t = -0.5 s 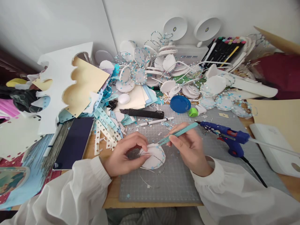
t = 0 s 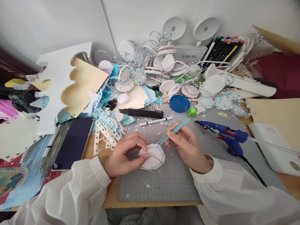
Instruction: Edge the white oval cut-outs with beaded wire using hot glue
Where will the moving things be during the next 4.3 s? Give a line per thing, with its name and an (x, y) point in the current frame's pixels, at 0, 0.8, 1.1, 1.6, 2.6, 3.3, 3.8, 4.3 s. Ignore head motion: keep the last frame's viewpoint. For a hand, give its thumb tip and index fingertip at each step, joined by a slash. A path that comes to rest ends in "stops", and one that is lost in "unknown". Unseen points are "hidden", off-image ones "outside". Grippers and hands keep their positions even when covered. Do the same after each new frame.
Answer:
teal tweezers: (173, 131) (174, 132) (175, 132) (177, 133) (180, 129) (179, 136) (174, 134) (174, 134)
right hand: (169, 132)/(169, 134) (169, 133)/(169, 132) (169, 134)/(168, 134) (171, 136)/(170, 135) (179, 128)/(177, 130) (172, 138)/(169, 138) (168, 136)/(166, 138) (171, 131)/(170, 134)

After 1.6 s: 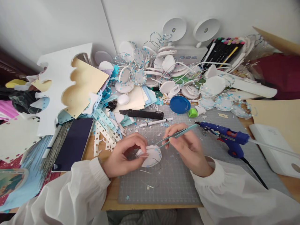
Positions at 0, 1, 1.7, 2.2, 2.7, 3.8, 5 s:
white oval cut-out with beaded wire: (150, 156) (150, 155) (150, 156) (150, 156) (151, 160) (148, 166) (150, 170)
teal tweezers: (177, 134) (180, 130) (180, 138) (174, 136) (174, 135) (201, 129) (205, 137)
left hand: (147, 155)/(146, 155) (146, 156)/(148, 156) (146, 156)/(146, 155) (146, 157)/(146, 156) (147, 158)/(147, 156) (141, 147)/(148, 157) (150, 164)/(153, 162)
right hand: (172, 138)/(170, 137) (180, 129)/(178, 132) (172, 140)/(169, 140) (168, 137)/(166, 139) (172, 133)/(170, 135) (188, 128)/(194, 129) (191, 134)/(201, 139)

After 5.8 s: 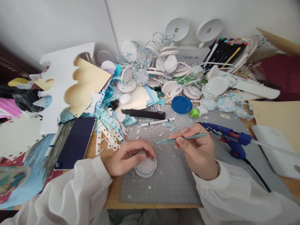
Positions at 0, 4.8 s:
teal tweezers: (183, 139) (176, 135)
left hand: (148, 155)/(157, 159) (179, 214)/(164, 221)
right hand: (177, 137)/(186, 138) (165, 133)/(170, 133)

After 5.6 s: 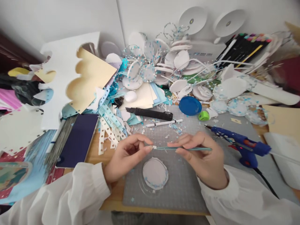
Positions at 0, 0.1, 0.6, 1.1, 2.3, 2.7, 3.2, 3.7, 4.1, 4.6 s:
teal tweezers: (184, 149) (184, 150) (183, 148) (183, 146) (175, 150) (172, 155) (186, 163) (181, 142) (182, 137) (182, 134)
tiny white bead: (154, 147) (155, 148) (154, 148) (155, 148) (156, 161) (157, 171) (172, 183) (162, 148) (162, 138) (162, 132)
left hand: (152, 146)/(152, 145) (153, 148)/(153, 148) (154, 146)/(151, 150) (153, 147)/(151, 151) (155, 160)/(153, 165) (156, 168)/(152, 175) (150, 157)/(148, 162) (143, 139)/(142, 150) (134, 133)/(130, 149) (132, 129)/(133, 129)
right hand: (176, 149)/(186, 151) (175, 150)/(186, 152) (177, 148)/(186, 148) (179, 145)/(187, 145) (173, 146)/(179, 147) (172, 151)/(178, 151) (187, 154)/(192, 153) (182, 139)/(186, 141) (183, 134)/(186, 136) (182, 132)/(186, 133)

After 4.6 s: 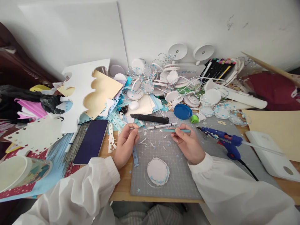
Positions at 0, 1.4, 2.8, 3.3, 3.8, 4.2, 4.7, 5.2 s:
teal tweezers: (176, 131) (181, 140) (178, 141) (180, 135) (175, 139) (177, 139) (176, 140) (173, 140)
tiny white bead: (161, 131) hidden hidden hidden (159, 144) (167, 144) (162, 146) (156, 145)
left hand: (138, 128)/(138, 129) (138, 131)/(133, 147) (140, 133)/(138, 143) (149, 137)/(147, 140) (153, 143)/(157, 150) (140, 144)/(151, 160) (153, 148)/(158, 149) (157, 146)/(156, 149)
right hand: (176, 129)/(180, 131) (174, 142)/(179, 143) (169, 142)/(175, 143) (175, 134)/(185, 134) (174, 135)/(182, 137) (177, 134)/(182, 137) (176, 136)/(183, 138) (172, 137)/(181, 138)

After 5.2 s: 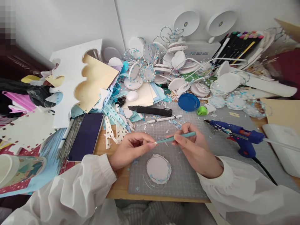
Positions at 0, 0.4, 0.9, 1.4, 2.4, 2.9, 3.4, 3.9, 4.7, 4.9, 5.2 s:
teal tweezers: (176, 137) (176, 137) (189, 134) (153, 170) (133, 153) (131, 158) (133, 162) (136, 165) (138, 168) stops
blue hot glue gun: (240, 134) (240, 134) (240, 134) (240, 134) (240, 134) (240, 134) (252, 128) (194, 120) (185, 129) stops
tiny white bead: (156, 143) (155, 143) (160, 133) hidden hidden hidden hidden hidden hidden hidden hidden
left hand: (156, 145)/(156, 147) (156, 145)/(155, 148) (154, 140)/(157, 146) (147, 138)/(148, 156) (142, 129)/(134, 144) (144, 134)/(135, 148) (147, 136)/(137, 149) (151, 140)/(136, 150) (153, 146)/(137, 154) stops
right hand: (175, 134)/(186, 135) (174, 133)/(185, 134) (184, 133)/(200, 136) (150, 173)/(148, 178) (168, 159)/(177, 175) (234, 148)/(249, 145) (231, 132)/(247, 132) (187, 126)/(198, 134) (182, 134)/(191, 143) stops

